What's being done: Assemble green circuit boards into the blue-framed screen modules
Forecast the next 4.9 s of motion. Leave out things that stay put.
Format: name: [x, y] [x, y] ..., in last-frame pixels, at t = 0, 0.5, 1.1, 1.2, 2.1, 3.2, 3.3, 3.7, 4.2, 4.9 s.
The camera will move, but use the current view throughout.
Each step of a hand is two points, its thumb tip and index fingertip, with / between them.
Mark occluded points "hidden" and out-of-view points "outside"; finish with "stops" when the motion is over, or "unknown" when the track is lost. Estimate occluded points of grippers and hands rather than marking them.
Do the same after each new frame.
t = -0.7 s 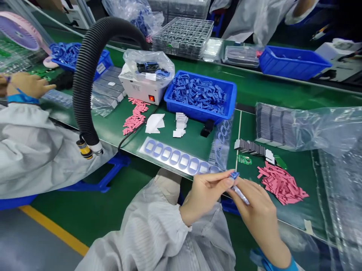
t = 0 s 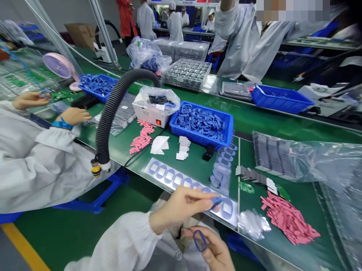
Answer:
blue-framed screen module: [216, 201] [84, 212] [99, 199] [84, 204] [152, 212] [207, 208] [209, 205] [204, 200] [205, 208] [214, 228]
blue oval screen cover: [200, 240] [101, 184] [105, 182] [99, 184] [177, 221] [248, 219] [250, 216] [249, 218] [215, 210] [220, 231]
left hand: [216, 203]/[219, 197] [82, 212]/[81, 201] [97, 199]/[100, 191] [83, 204]/[86, 194] [147, 203]/[155, 199] [197, 197]/[213, 200] [197, 195]/[215, 197] [197, 192]/[210, 189] [206, 216]/[204, 201] [202, 242]/[216, 225]
right hand: [206, 259]/[191, 230] [110, 178]/[102, 180] [113, 176]/[107, 179] [107, 179]/[101, 183] [189, 215]/[171, 209] [254, 214]/[226, 208] [257, 212]/[230, 207] [245, 223]/[234, 202] [207, 222]/[219, 198] [206, 236]/[220, 214]

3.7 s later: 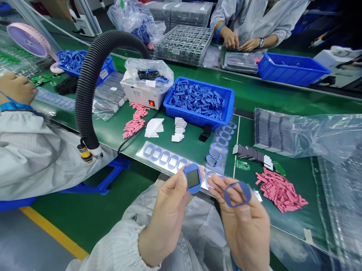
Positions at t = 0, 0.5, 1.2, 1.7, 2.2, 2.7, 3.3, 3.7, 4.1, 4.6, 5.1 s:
blue-framed screen module: [192, 178] [193, 186] [200, 206] [209, 199] [211, 213] [205, 202] [207, 203] [203, 203] [200, 194] [200, 188] [204, 198]
blue oval screen cover: [238, 194] [198, 187] [203, 206] [211, 200] [211, 216] hidden hidden hidden hidden hidden hidden
left hand: [184, 171]/[200, 168] [194, 194]/[193, 180] [187, 219]/[201, 203] [203, 206]/[206, 196] [203, 220]/[212, 207] [203, 205]/[208, 201] [199, 201]/[205, 205] [201, 203]/[200, 202] [197, 194]/[195, 196] [195, 190]/[196, 190] [199, 198]/[199, 195]
right hand: [234, 198]/[225, 179] [195, 199]/[207, 176] [193, 212]/[206, 192] [205, 201]/[214, 189] [219, 211]/[212, 206] [211, 204]/[207, 202] [201, 201]/[210, 194] [210, 203]/[208, 201] [207, 199]/[205, 194] [204, 194]/[201, 186] [201, 200]/[206, 199]

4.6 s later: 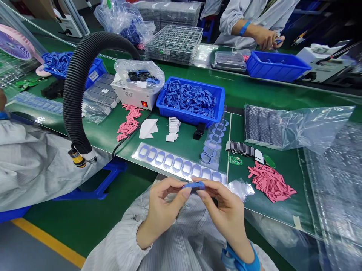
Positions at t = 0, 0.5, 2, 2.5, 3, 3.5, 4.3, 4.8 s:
blue-framed screen module: [194, 186] [198, 195] [199, 199] [202, 208] [200, 206] [196, 205] [200, 201] [201, 196]
green circuit board: [235, 160] [235, 160] [235, 160] [235, 160] [235, 160] [233, 165] [227, 177] [215, 185]
left hand: [189, 188]/[190, 188] [194, 195]/[194, 193] [198, 213]/[192, 183] [197, 198]/[206, 191] [196, 199]/[203, 189] [192, 200]/[202, 195] [195, 196]/[206, 189] [196, 191]/[205, 186]
right hand: [198, 192]/[196, 184] [196, 197]/[200, 196] [199, 201]/[201, 188] [204, 198]/[195, 191] [240, 173]/[238, 166] [235, 162]/[233, 163] [231, 171]/[235, 170] [215, 191]/[214, 177]

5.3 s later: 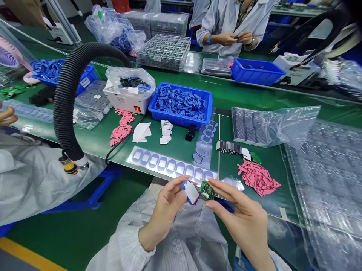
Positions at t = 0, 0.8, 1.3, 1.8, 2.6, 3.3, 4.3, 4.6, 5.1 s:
blue-framed screen module: [191, 192] [188, 192] [188, 189] [192, 190] [197, 202] [190, 203] [186, 192] stops
green circuit board: [207, 190] [193, 194] [191, 191] [193, 195] [195, 207] [195, 203] [199, 194] [194, 194] [193, 193]
left hand: [187, 192]/[189, 177] [191, 198]/[189, 183] [189, 196]/[185, 183] [190, 193]/[191, 185] [187, 202]/[196, 192] [195, 214]/[196, 191] [190, 202]/[184, 179] [192, 205]/[187, 183] [193, 204]/[187, 182]
right hand: [206, 200]/[208, 182] [196, 204]/[196, 187] [198, 200]/[198, 186] [196, 196]/[194, 190] [197, 205]/[196, 199] [200, 201]/[199, 195] [201, 203]/[203, 185] [199, 203]/[196, 184] [199, 201]/[196, 183]

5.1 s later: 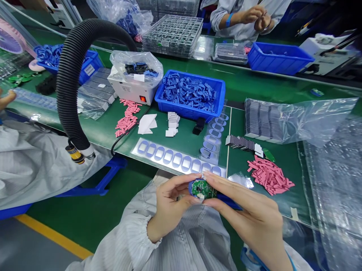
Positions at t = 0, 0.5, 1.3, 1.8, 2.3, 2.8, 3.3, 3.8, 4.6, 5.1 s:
blue-framed screen module: [196, 188] [196, 191] [203, 191] [201, 193] [203, 196] [203, 184] [204, 193] [211, 194] [265, 91] [304, 78]
green circuit board: [203, 190] [201, 193] [202, 195] [201, 197] [201, 201] [202, 190] [206, 193] [208, 194] [251, 98] hidden
left hand: [202, 200]/[196, 177] [203, 203]/[194, 179] [197, 195]/[198, 182] [195, 197]/[203, 185] [194, 199]/[204, 188] [193, 185]/[201, 177] [203, 202]/[204, 180] [205, 203]/[207, 180] unknown
right hand: [208, 197]/[208, 179] [207, 199]/[206, 183] [203, 193]/[203, 189] [205, 194]/[201, 188] [204, 195]/[201, 191] [208, 189]/[205, 184] [207, 205]/[213, 183] [211, 200]/[219, 184] [261, 94]/[255, 95] [261, 96]/[258, 94]

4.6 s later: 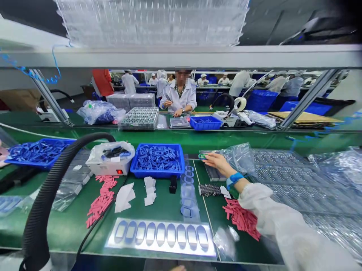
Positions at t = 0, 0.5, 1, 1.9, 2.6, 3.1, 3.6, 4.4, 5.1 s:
blue-framed screen module: [203, 157] [215, 149] [215, 149] hidden hidden hidden hidden hidden hidden
small dark LCD panel: hidden hidden [209, 158] [175, 191] [186, 228] outside outside outside outside
right hand: [205, 153]/[203, 153] [208, 152]/[207, 150] [204, 155]/[205, 152] [174, 191]/[181, 192] [187, 214]/[190, 225] [209, 266]/outside [210, 264]/[207, 270] [211, 266]/outside [210, 270]/outside

